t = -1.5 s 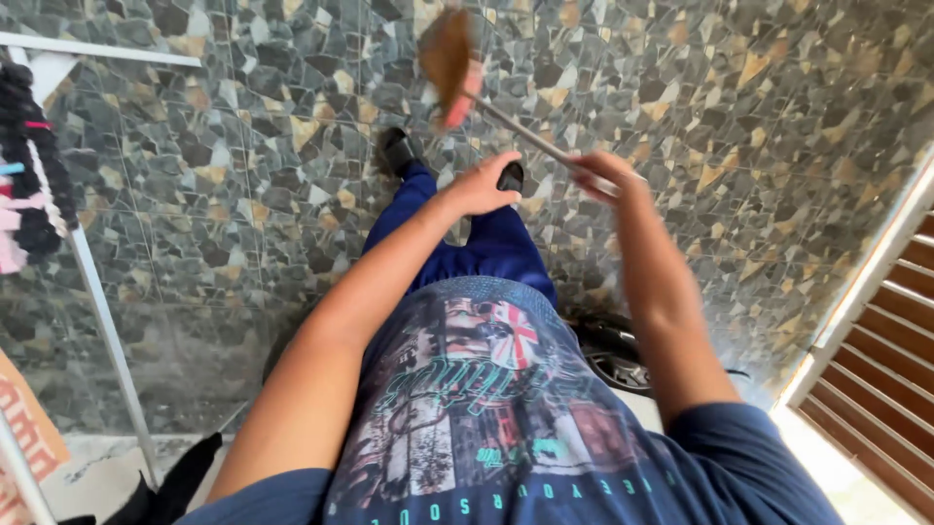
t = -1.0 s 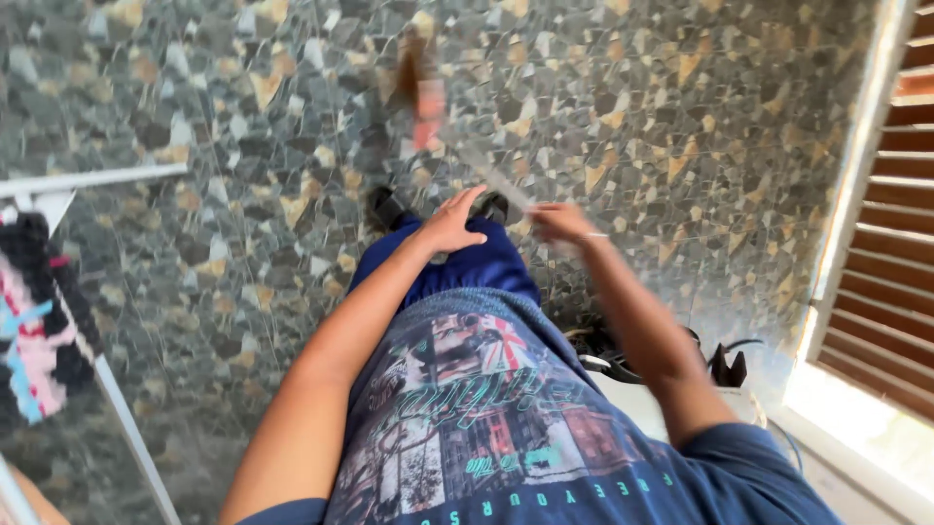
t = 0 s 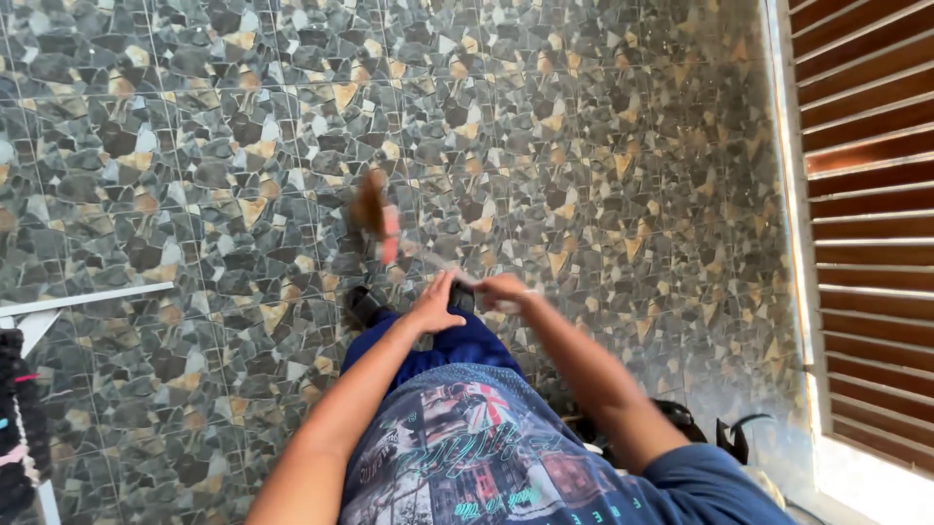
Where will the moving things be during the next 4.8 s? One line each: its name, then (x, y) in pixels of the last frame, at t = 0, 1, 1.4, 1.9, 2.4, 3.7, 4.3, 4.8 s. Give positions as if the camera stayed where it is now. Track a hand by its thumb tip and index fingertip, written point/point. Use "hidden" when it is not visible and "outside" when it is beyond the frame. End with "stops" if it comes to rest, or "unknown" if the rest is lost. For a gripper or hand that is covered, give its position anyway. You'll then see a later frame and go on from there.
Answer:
broom with brown bristles and grey handle: (412, 246) (423, 255) (535, 248) (392, 227) (496, 206) (403, 197) (535, 159) (354, 164)
left hand: (464, 323)/(455, 268) (500, 278)/(512, 288) (487, 279)/(482, 286) (459, 261)/(473, 278) (441, 257)/(442, 263) (504, 257)/(497, 217) (524, 218)/(512, 228) (406, 200)/(401, 205)
right hand: (479, 286)/(484, 294) (485, 286)/(484, 294) (567, 281)/(571, 289) (454, 263)/(456, 274) (523, 264)/(521, 269) (472, 241)/(471, 244) (583, 212)/(578, 213) (429, 195)/(427, 185)

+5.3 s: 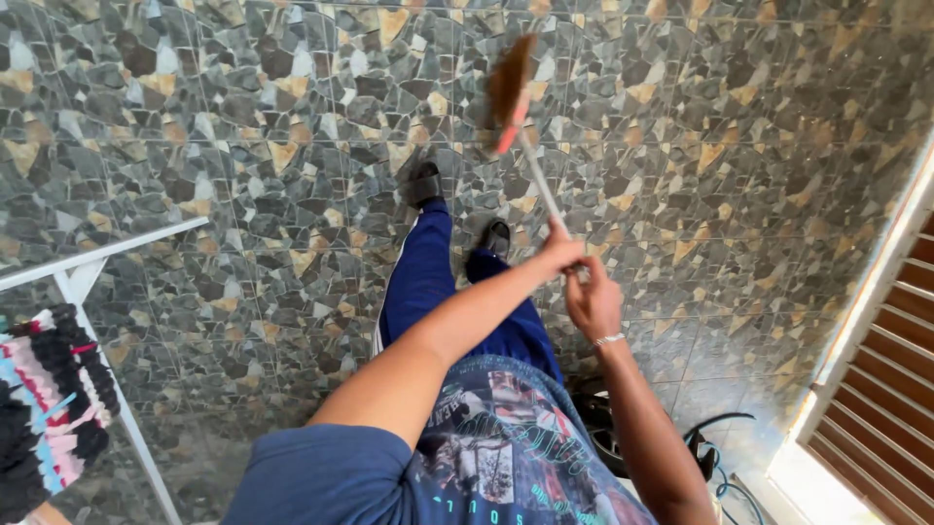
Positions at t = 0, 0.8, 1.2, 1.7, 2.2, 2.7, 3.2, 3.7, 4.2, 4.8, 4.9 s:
broom with brown bristles and grey handle: (528, 152) (409, 151) (578, 167) (451, 139) (679, 165) (580, 152) (605, 127) (636, 85) outside (682, 30) (717, 54)
left hand: (574, 245)/(546, 212) (442, 201)/(427, 189) (530, 240)/(525, 213) (508, 239)/(509, 204) (579, 253)/(586, 210) (592, 259)/(602, 209) (609, 242)/(619, 189) (552, 165)/(552, 114) (548, 134)/(564, 69) (540, 104)/(550, 42) (557, 113)/(572, 53)
right hand: (565, 270)/(574, 261) (476, 195)/(480, 198) (644, 260)/(634, 264) (508, 202)/(501, 209) (674, 243)/(670, 252) (619, 215)/(610, 215) (640, 218)/(628, 219) (659, 148)/(656, 155) (555, 110)/(548, 114) (672, 94)/(675, 98) (676, 127)/(679, 132)

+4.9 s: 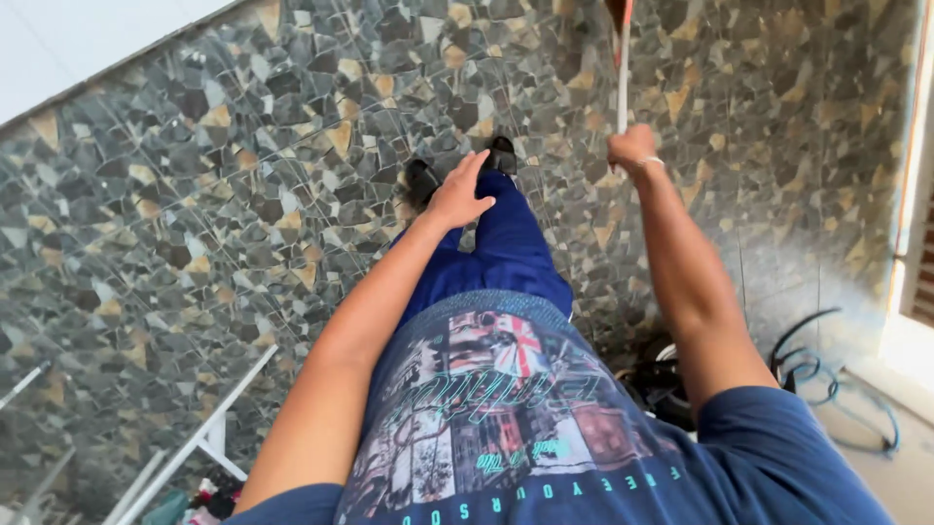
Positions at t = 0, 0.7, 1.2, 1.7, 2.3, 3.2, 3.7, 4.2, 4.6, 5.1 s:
broom with brown bristles and grey handle: (623, 58) outside (740, 23) (693, 53) (691, 55) outside outside outside outside outside
left hand: (491, 200)/(482, 147) (522, 162)/(507, 112) (583, 143)/(578, 98) (607, 151)/(630, 100) (569, 125)/(593, 79) (603, 46)/outside (622, 37)/outside outside outside outside
right hand: (613, 135)/(618, 139) (556, 38)/(547, 35) (730, 73)/(729, 76) (678, 171)/(672, 166) (669, 126)/(664, 133) (678, 38)/(670, 46) (616, 15)/(608, 21) outside outside outside

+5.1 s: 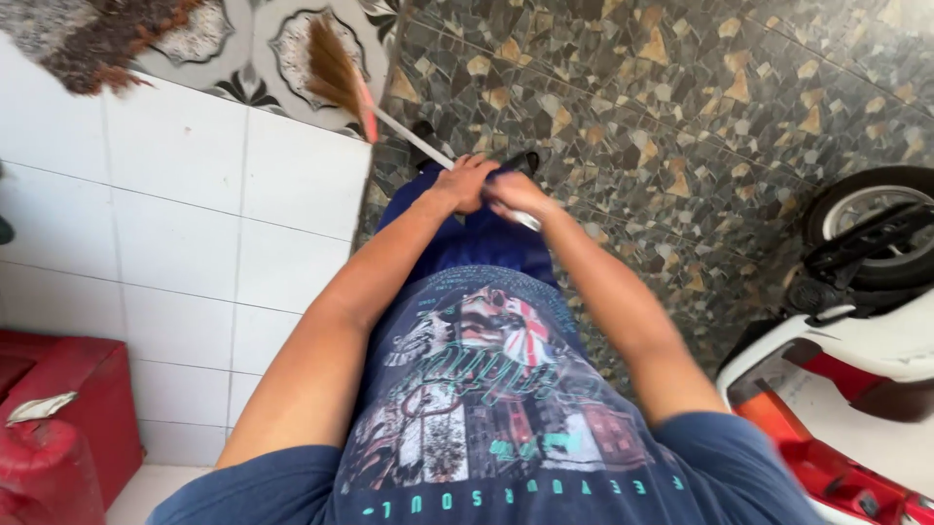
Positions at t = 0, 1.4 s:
broom with brown bristles and grey handle: (394, 125) (690, 30)
left hand: (484, 198)/(500, 155) (526, 157)/(528, 113)
right hand: (491, 192)/(492, 198) (679, 90)/(675, 91)

